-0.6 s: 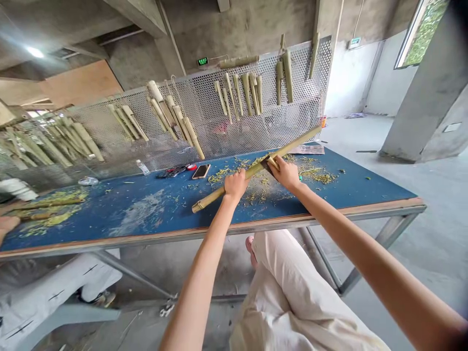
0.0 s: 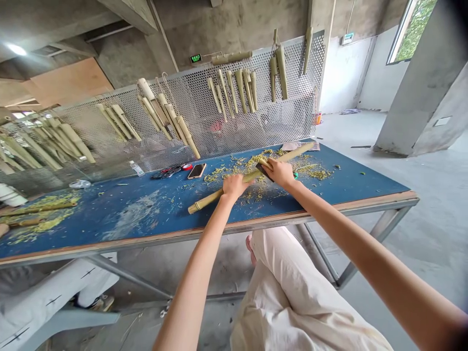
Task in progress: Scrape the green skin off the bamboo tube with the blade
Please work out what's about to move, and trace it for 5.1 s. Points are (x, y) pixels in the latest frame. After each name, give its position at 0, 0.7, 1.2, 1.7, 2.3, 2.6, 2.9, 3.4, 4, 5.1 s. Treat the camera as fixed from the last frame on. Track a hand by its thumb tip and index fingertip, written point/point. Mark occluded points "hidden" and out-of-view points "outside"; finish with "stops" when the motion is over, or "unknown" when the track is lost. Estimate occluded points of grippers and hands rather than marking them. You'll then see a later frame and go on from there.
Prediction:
right hand: (264, 163)/(269, 164) (263, 174)/(263, 174) (268, 165)/(265, 161) (260, 173)/(264, 173) (261, 170)/(264, 174) (256, 175)/(261, 176) (259, 176)/(259, 175) (261, 166)/(265, 158) (261, 172)/(264, 168) (261, 174)/(263, 172)

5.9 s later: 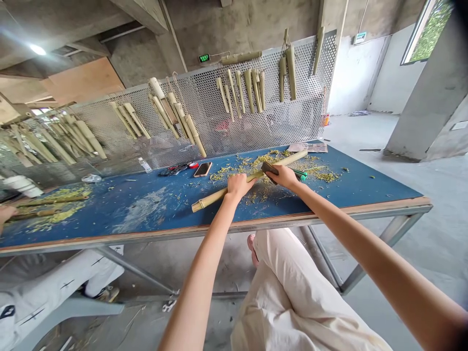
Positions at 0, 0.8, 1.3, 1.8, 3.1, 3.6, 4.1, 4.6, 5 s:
left hand: (258, 178)/(245, 182) (256, 180)/(245, 179) (254, 179)/(246, 177) (252, 179)/(245, 174) (256, 179)/(246, 180) (256, 177)/(248, 176) (252, 177)/(250, 175) stops

